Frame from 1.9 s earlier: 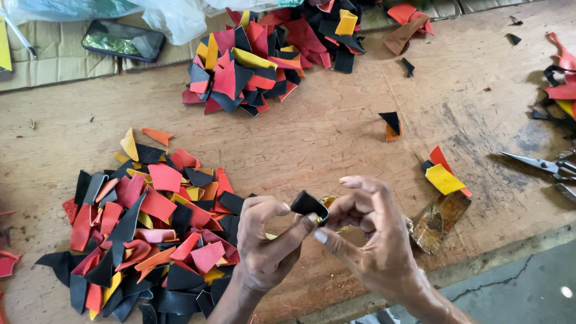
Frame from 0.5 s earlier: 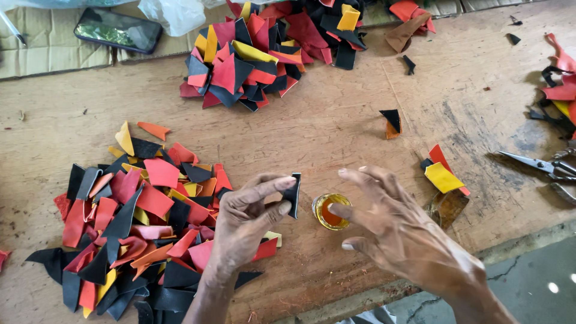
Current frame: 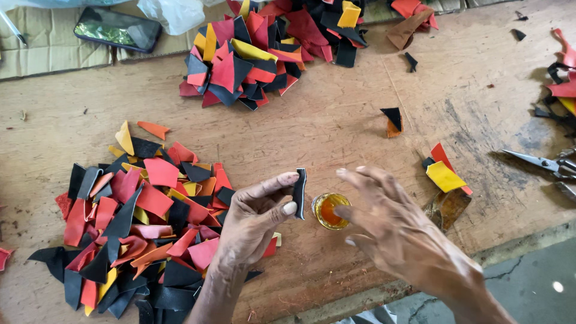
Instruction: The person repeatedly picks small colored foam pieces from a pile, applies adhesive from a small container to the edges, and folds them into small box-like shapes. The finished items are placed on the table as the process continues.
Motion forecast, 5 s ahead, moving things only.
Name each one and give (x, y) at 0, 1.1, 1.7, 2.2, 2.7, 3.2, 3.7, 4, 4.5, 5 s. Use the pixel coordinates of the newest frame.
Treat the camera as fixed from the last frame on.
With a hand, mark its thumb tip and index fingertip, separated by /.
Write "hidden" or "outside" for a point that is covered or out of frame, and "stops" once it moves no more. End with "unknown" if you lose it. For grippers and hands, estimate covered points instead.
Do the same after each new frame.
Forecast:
black folded foam piece: (299, 193) (317, 200) (313, 193) (315, 193) (316, 191) (314, 186) (318, 190) (331, 205) (371, 167) (399, 140)
left hand: (292, 208)/(292, 178) (304, 215)/(312, 181) (301, 208)/(306, 173) (304, 209)/(307, 171) (306, 206)/(308, 169) (305, 204)/(306, 168) (305, 209)/(309, 172) (321, 219)/(326, 180) (373, 180)/(406, 155) (382, 140)/(385, 95)
right hand: (346, 239)/(343, 216) (339, 257)/(337, 177) (327, 261)/(320, 191) (334, 255)/(331, 198) (339, 225)/(326, 210) (341, 236)/(325, 224) (341, 218)/(323, 208) (357, 185)/(354, 147) (411, 164)/(402, 133) (406, 166)/(417, 133)

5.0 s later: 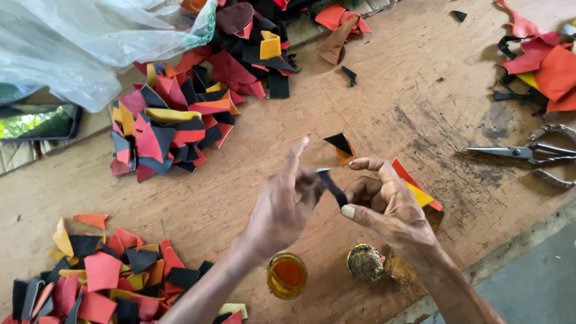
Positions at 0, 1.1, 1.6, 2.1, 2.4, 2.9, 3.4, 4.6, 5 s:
black folded foam piece: (332, 187) (339, 151) (336, 150) stops
red foam piece: (232, 319) (232, 319) (232, 319) (232, 319) (232, 319) (232, 319) (232, 319) (232, 319) (231, 293)
left hand: (316, 189)/(307, 142) (333, 134)/(338, 130) (341, 144)/(337, 131) (338, 141)/(336, 133) (338, 147)/(336, 134) (334, 150)/(331, 134) (323, 150)/(302, 163) outside/(177, 298) (239, 310)/(222, 283)
right hand: (346, 212)/(355, 167) (353, 165)/(368, 136) (352, 164)/(369, 135) (370, 165)/(363, 129) (359, 170)/(368, 131) (357, 168)/(371, 128) (351, 191)/(364, 153) outside/(257, 252) (283, 309)/(264, 236)

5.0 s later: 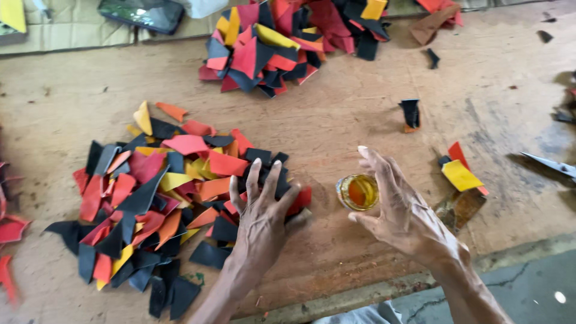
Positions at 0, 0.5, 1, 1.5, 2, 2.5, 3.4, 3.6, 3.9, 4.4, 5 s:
red foam piece: (300, 200) (310, 189) (309, 192) (336, 191) (347, 188) (343, 176) (346, 184) (348, 197) (340, 181) (334, 190) (334, 195)
left hand: (304, 214)/(299, 187) (311, 199)/(312, 184) (305, 187)/(299, 173) (326, 190)/(329, 171) (335, 192)/(340, 168) (334, 195)/(336, 154) (336, 202)/(339, 160) (339, 206)/(340, 167) (339, 188)/(323, 151) (336, 193)/(335, 180) (329, 188)/(336, 175)
right hand: (355, 218)/(366, 146) (372, 227)/(364, 190) (382, 225)/(385, 204) (379, 241)/(385, 179) (361, 251)/(364, 178) (359, 263)/(356, 201) (362, 219)/(364, 191) (365, 196)/(388, 133) (359, 206)/(393, 142) (383, 206)/(377, 179) (373, 224)/(366, 178)

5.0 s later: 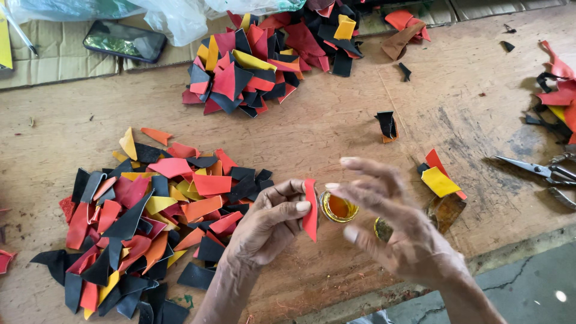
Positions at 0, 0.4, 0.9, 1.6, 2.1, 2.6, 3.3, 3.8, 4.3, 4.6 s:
red foam piece: (310, 210) (316, 216) (314, 213) (307, 200) (304, 194) (312, 209) (314, 195) (372, 168) (382, 125) (392, 122)
left hand: (304, 203)/(310, 190) (310, 211)/(319, 194) (309, 207)/(316, 188) (302, 195)/(311, 179) (299, 192)/(308, 176) (308, 205)/(317, 188) (307, 192)/(315, 176) (358, 185)/(369, 175) (382, 134)/(387, 127) (387, 131)/(391, 122)
right hand: (349, 235)/(337, 190) (330, 256)/(325, 187) (337, 257)/(327, 206) (340, 238)/(315, 219) (352, 238)/(319, 223) (345, 211)/(318, 192) (351, 235)/(323, 217) (408, 187)/(386, 150) (409, 166)/(434, 129) (414, 147)/(433, 104)

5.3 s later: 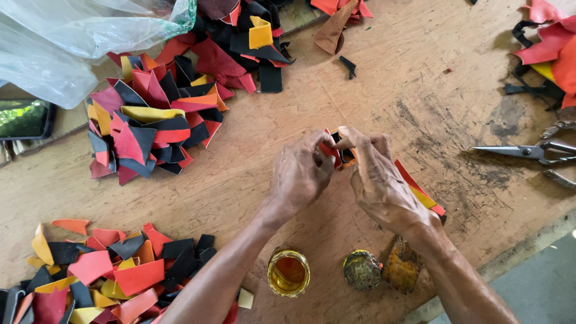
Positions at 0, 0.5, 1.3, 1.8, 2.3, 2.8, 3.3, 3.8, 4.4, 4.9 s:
black triangular foam piece: (206, 255) (206, 255) (206, 255) (206, 255) (206, 255) (206, 255) (206, 255) hidden hidden (228, 255)
left hand: (330, 160)/(332, 150) (322, 159)/(322, 141) (307, 169)/(307, 151) (324, 160)/(322, 150) (319, 162)/(318, 143) (324, 163)/(325, 146) (327, 163)/(324, 151) (318, 154)/(311, 149) (226, 262)/(217, 247) (226, 280)/(219, 258)
right hand: (361, 171)/(342, 127) (358, 172)/(336, 132) (353, 174)/(332, 137) (357, 166)/(335, 132) (361, 156)/(350, 124) (358, 160)/(353, 123) (361, 158)/(358, 125) (362, 174)/(361, 135) (305, 321)/(288, 269) (298, 296)/(284, 256)

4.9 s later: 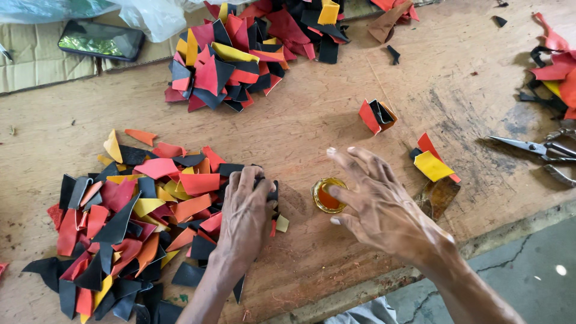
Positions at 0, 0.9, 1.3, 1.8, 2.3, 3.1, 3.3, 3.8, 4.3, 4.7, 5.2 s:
black triangular foam piece: (271, 190) (290, 197) (301, 204) (294, 191) (291, 186) (294, 196) (286, 190) (289, 190) (299, 191) (296, 188) (297, 181)
left hand: (270, 205)/(270, 184) (282, 198)/(282, 182) (289, 207)/(294, 187) (283, 195)/(287, 173) (279, 189)/(282, 171) (284, 204)/(287, 174) (278, 197)/(283, 175) (281, 192)/(284, 178) (288, 190)/(289, 175) (287, 185)/(289, 173) (287, 183)/(291, 172)
right hand: (338, 223)/(329, 190) (346, 236)/(346, 182) (319, 258)/(310, 180) (318, 259)/(305, 208) (317, 254)/(292, 231) (343, 199)/(322, 163) (359, 208)/(338, 197) (350, 206)/(343, 190) (322, 250)/(317, 179) (323, 236)/(315, 184) (318, 226)/(306, 195)

